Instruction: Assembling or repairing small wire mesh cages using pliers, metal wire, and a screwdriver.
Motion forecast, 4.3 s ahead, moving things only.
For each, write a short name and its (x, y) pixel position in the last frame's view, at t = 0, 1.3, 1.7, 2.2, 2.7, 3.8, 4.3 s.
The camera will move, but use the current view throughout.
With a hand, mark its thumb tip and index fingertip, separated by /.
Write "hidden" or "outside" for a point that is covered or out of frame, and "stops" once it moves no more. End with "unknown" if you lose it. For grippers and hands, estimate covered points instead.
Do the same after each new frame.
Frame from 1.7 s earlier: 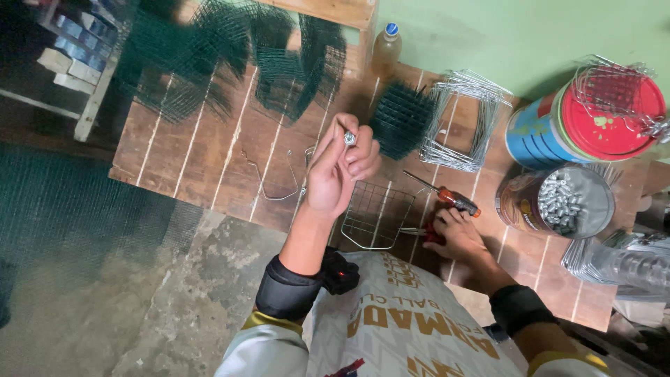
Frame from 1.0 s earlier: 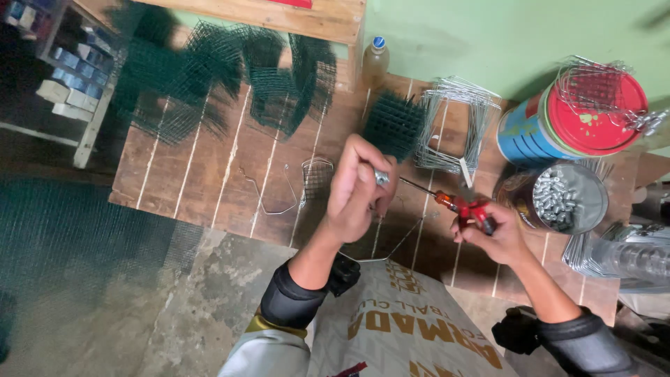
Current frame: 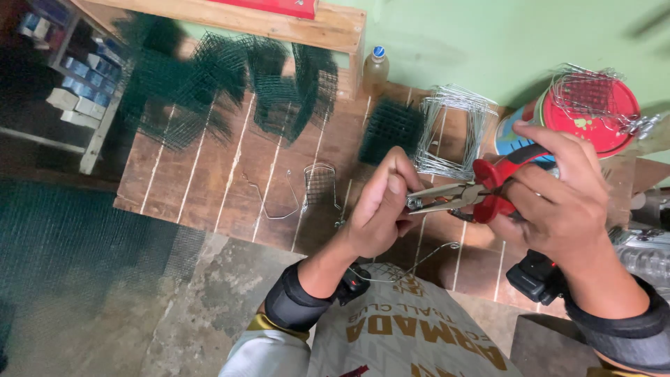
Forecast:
red-handled needle-nose pliers: (479, 193) (482, 181) (467, 180) (451, 192) (444, 194) (422, 214) (401, 197)
wire mesh cage panel with coiled metal end: (400, 260) (402, 272) (408, 230) (401, 200) (402, 198) (386, 217) (327, 188)
left hand: (394, 181)/(411, 194) (418, 163)/(446, 170) (396, 163)/(402, 157) (399, 178)/(394, 166) (396, 179)/(394, 169) (393, 215)/(390, 200) (287, 171)/(288, 163)
right hand: (500, 215)/(507, 180) (481, 196)/(493, 163) (467, 213)/(475, 198) (456, 227)/(456, 211) (448, 223)/(454, 211) (425, 235)/(418, 207) (407, 223)/(407, 196)

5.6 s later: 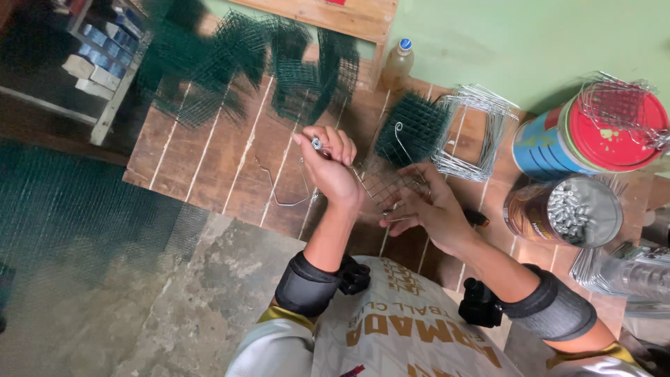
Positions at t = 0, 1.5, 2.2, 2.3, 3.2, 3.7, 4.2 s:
wire mesh cage panel with coiled metal end: (389, 183) (375, 182) (355, 195) (355, 190) (353, 180) stops
left hand: (293, 132)/(324, 144) (338, 207)/(319, 200) (345, 206)/(347, 201) (344, 201)/(346, 198) (345, 200)/(348, 192) (342, 202)/(338, 191) (343, 208)/(334, 186)
right hand: (406, 188)/(402, 175) (398, 203)/(400, 181) (368, 182)/(367, 186) (372, 180)/(371, 185) (383, 219)/(377, 208) (382, 212)/(379, 204) (373, 231)/(373, 209)

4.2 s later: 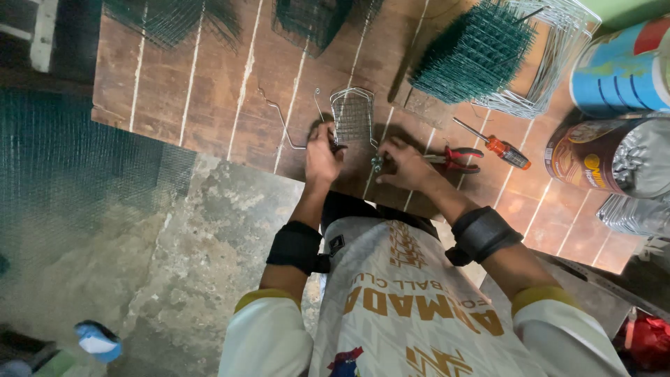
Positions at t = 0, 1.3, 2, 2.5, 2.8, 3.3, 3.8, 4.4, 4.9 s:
wire mesh cage panel with coiled metal end: (354, 117) (360, 120) (361, 122) (360, 126) (351, 129) (352, 140) (354, 144) stops
bent wire frame with looped end: (295, 142) (295, 142) (295, 142) (295, 142) (295, 142) (296, 145) (290, 141) (296, 151) (313, 234)
left hand: (343, 151)/(332, 125) (334, 142)/(331, 122) (337, 136)/(334, 120) (334, 135)/(330, 117) (331, 138)/(330, 120) (314, 159)/(307, 150) (303, 152)/(296, 143) (275, 109)/(275, 101) (331, 162)/(348, 155)
right hand: (378, 180)/(379, 155) (388, 174)/(386, 159) (381, 180)/(381, 153) (378, 173)/(373, 142) (375, 171)/(372, 137) (378, 163)/(377, 141) (391, 159)/(387, 144) (415, 166)/(411, 155) (388, 163)/(383, 124)

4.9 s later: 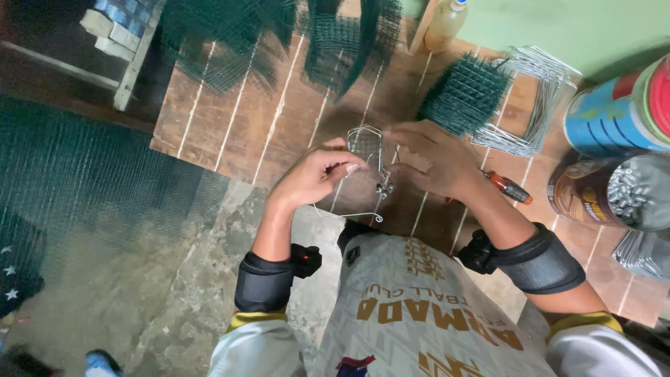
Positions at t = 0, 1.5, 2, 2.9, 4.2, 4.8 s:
bent wire frame with looped end: (333, 209) (386, 225) (388, 226) (391, 228) (398, 224) (414, 218)
left hand: (349, 170)/(364, 164) (415, 181)/(433, 169) (425, 180)/(441, 168) (423, 177)/(444, 169) (445, 179)/(460, 167) (461, 180)/(480, 168)
right hand: (397, 168)/(392, 133) (457, 178)/(452, 163) (458, 179)/(453, 168) (473, 184)/(469, 163) (485, 174)/(501, 174) (500, 179)/(510, 179)

